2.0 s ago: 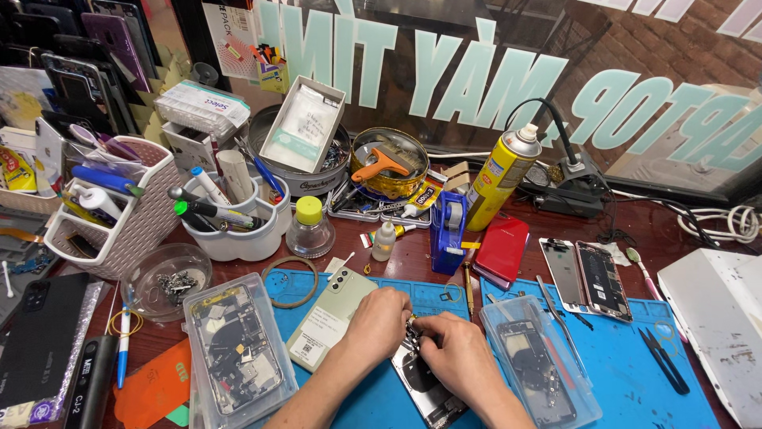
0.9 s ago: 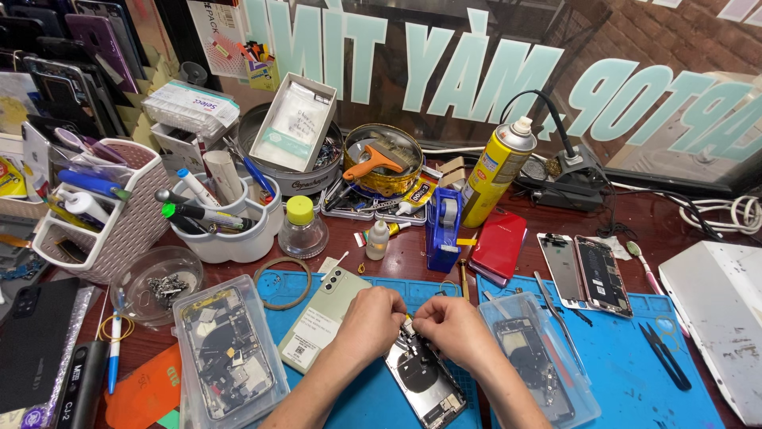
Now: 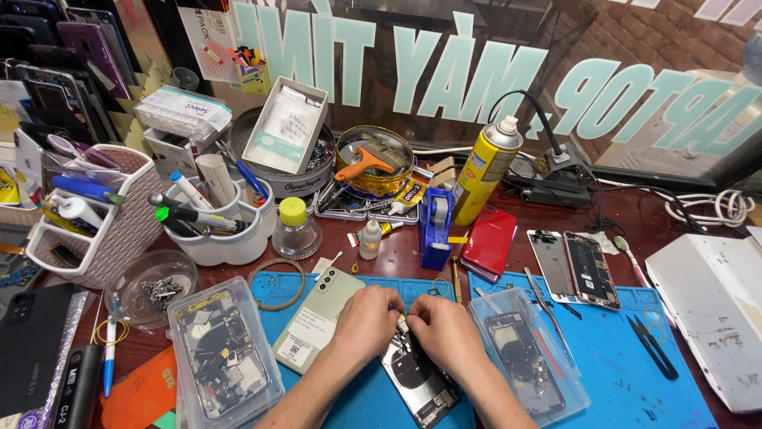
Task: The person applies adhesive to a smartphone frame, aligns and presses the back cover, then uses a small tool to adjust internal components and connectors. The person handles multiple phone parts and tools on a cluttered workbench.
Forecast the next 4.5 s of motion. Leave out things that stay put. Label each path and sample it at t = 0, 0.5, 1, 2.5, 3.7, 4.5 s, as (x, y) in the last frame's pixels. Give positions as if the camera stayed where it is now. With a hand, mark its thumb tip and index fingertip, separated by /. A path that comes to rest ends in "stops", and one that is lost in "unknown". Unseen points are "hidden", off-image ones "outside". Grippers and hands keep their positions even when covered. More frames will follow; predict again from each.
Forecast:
left hand: (396, 313)/(398, 310) (436, 259)/(430, 237) (438, 259)/(429, 246) (407, 275)/(410, 261) (400, 298)/(393, 275) (381, 309)/(390, 294)
right hand: (410, 318)/(415, 318) (452, 233)/(455, 245) (449, 242)/(446, 246) (414, 292)/(415, 292) (416, 290)/(420, 301) (406, 318)/(416, 321)

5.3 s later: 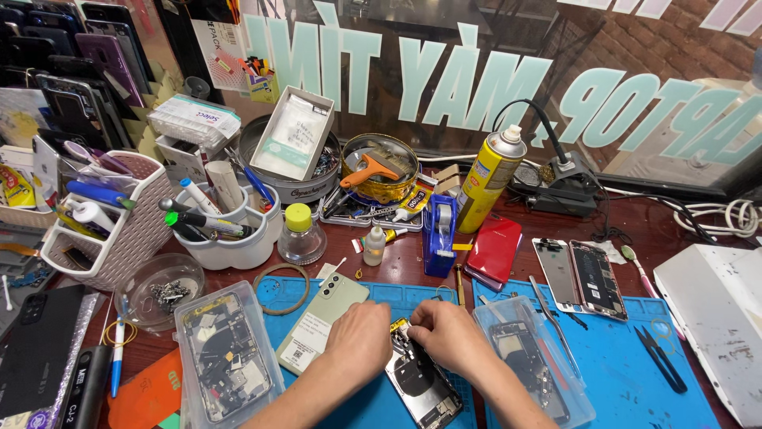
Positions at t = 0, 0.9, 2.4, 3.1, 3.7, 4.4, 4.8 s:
open phone frame with yellow tape: (418, 375) (429, 379) (718, 400) stops
clear plastic hinged box: (535, 362) (535, 362) (542, 368) (531, 363) (532, 352) stops
dark iPhone housing: (525, 367) (525, 367) (536, 373) (521, 370) (526, 361) (526, 355) (519, 348)
left hand: (379, 334)/(381, 327) (384, 335)/(389, 326) (501, 335)/(483, 308) (521, 359)/(508, 305) (549, 428)/(519, 324) (544, 413)/(510, 331) (543, 411)/(505, 334)
right hand: (410, 330)/(417, 326) (412, 329)/(411, 320) (546, 354)/(556, 335) (550, 329)/(555, 333) (574, 327)/(554, 330) (526, 340)/(541, 352) (530, 330)/(534, 336)

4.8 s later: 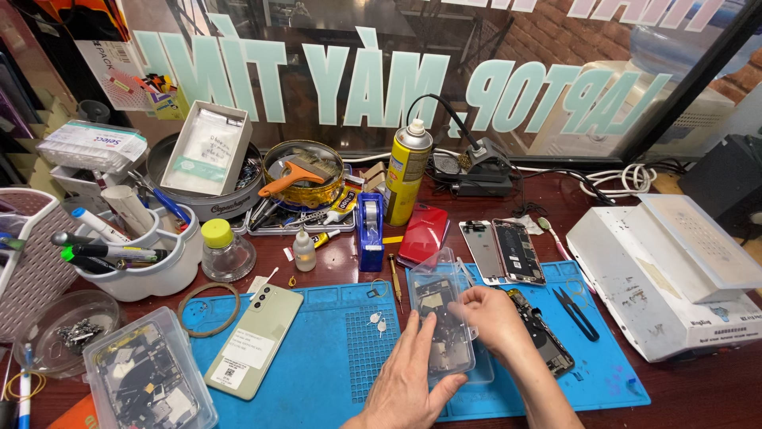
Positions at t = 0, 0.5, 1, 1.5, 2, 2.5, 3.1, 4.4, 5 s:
clear plastic hinged box: (446, 324) (446, 323) (449, 322) (441, 326) (457, 302) (464, 292) stops
dark iPhone housing: (444, 327) (460, 316) (472, 310) (470, 318) (484, 298) (479, 302) (487, 303) (512, 298) (528, 289)
black flex cable parts: hidden hidden (468, 308) (464, 314) (479, 289) (477, 295) (467, 287) (463, 313) (468, 303)
left hand: (461, 380)/(425, 315) (461, 380)/(423, 317) (449, 368)/(415, 314) (382, 352)/(369, 295) (409, 325)/(402, 275) (484, 330)/(479, 318) (471, 300)/(463, 302) (472, 347)/(467, 331) (469, 323)/(472, 307)
right hand: (453, 308)/(459, 313) (465, 296)/(472, 296) (481, 287)/(484, 289) (478, 300)/(482, 304) (499, 281)/(499, 287) (496, 291)/(496, 293) (504, 291)/(501, 294) (534, 282)/(526, 283) (553, 279)/(549, 278)

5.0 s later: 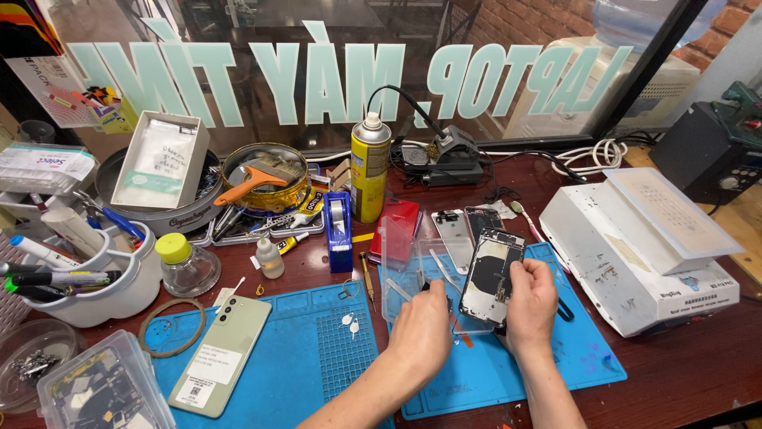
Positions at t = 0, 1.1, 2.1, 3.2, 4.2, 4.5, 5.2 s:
dark iPhone housing: (491, 278) (512, 265) (292, 341) (293, 316) (283, 308) (285, 309) (287, 303)
small brass screwdriver: (368, 279) (368, 279) (348, 273) (319, 274) stops
left hand: (433, 318)/(436, 301) (458, 335)/(448, 319) (270, 306)/(273, 287) (266, 282)/(271, 269) (266, 276)/(272, 267) (266, 277)/(272, 267) (287, 295)/(288, 273)
right hand: (516, 265)/(513, 264) (544, 249)/(535, 248) (353, 278)/(364, 273) (316, 281)/(313, 282) (306, 284)/(305, 285) stops

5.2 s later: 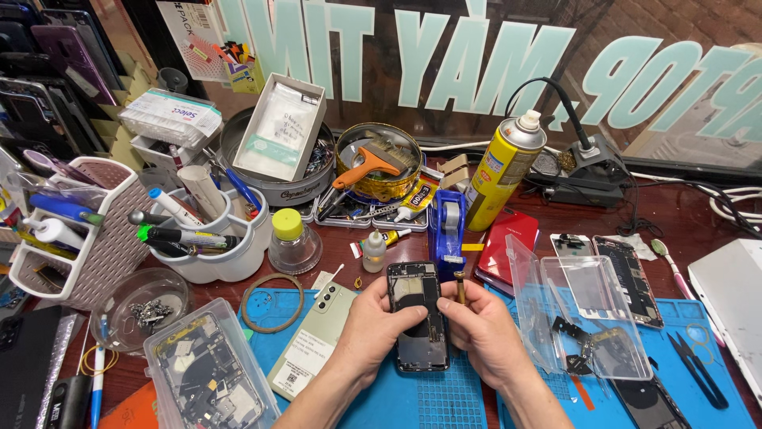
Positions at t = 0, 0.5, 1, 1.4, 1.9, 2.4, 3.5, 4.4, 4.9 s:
dark iPhone housing: (417, 317) (418, 318) (424, 308) (392, 313) (400, 333) (412, 322) (422, 318) (422, 321) (416, 327)
small brass screwdriver: (461, 290) (461, 289) (468, 286) (460, 288) (476, 286) (465, 282) (467, 287) (459, 290) (454, 296)
left hand: (424, 311)/(422, 283) (428, 317)/(418, 281) (403, 288)/(420, 288) (397, 291)/(420, 287) (418, 315)/(451, 316) (393, 289)/(411, 289) (402, 292)/(418, 287) (404, 294)/(419, 288) (407, 299)/(407, 276)
right hand: (443, 301)/(437, 295) (444, 299)/(437, 294) (450, 293)/(442, 288) (456, 296)/(439, 291) (459, 293)/(450, 288) (465, 283)/(445, 293) (453, 287)/(448, 297) (439, 299)/(437, 298) (438, 302)/(435, 304)

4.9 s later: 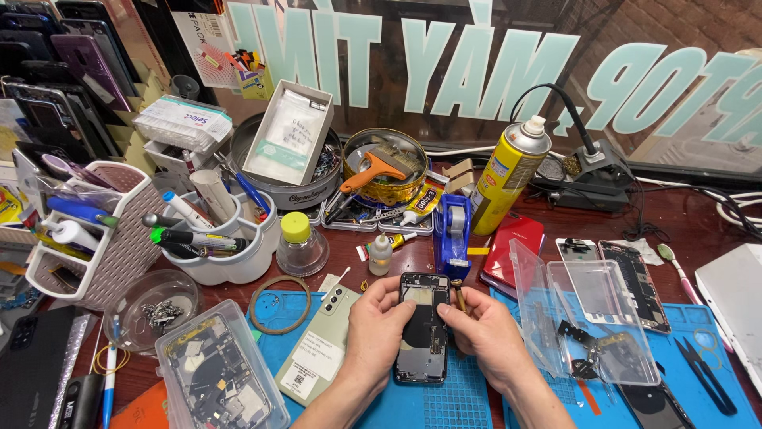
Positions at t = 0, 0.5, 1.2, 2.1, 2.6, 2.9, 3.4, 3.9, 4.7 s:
dark iPhone housing: (421, 329) (421, 333) (415, 326) (421, 317) (418, 315) (418, 315) (403, 303) (415, 333) (421, 384)
small brass screwdriver: (460, 298) (458, 296) (457, 296) (465, 293) (463, 293) (462, 294) (446, 314) (469, 291) (440, 296)
left hand: (413, 301)/(413, 278) (415, 299)/(426, 282) (402, 292)/(406, 278) (430, 313)/(419, 274) (425, 312)/(417, 275) (426, 313)/(417, 276) (410, 299)/(399, 268) (411, 296)/(416, 293) (410, 351)/(399, 327)
right hand: (444, 304)/(441, 306) (444, 308)/(435, 297) (441, 302)/(433, 303) (447, 298)/(440, 292) (448, 300)/(439, 293) (444, 301)/(437, 293) (421, 331)/(424, 291) (461, 291)/(458, 276) (435, 305)/(452, 266)

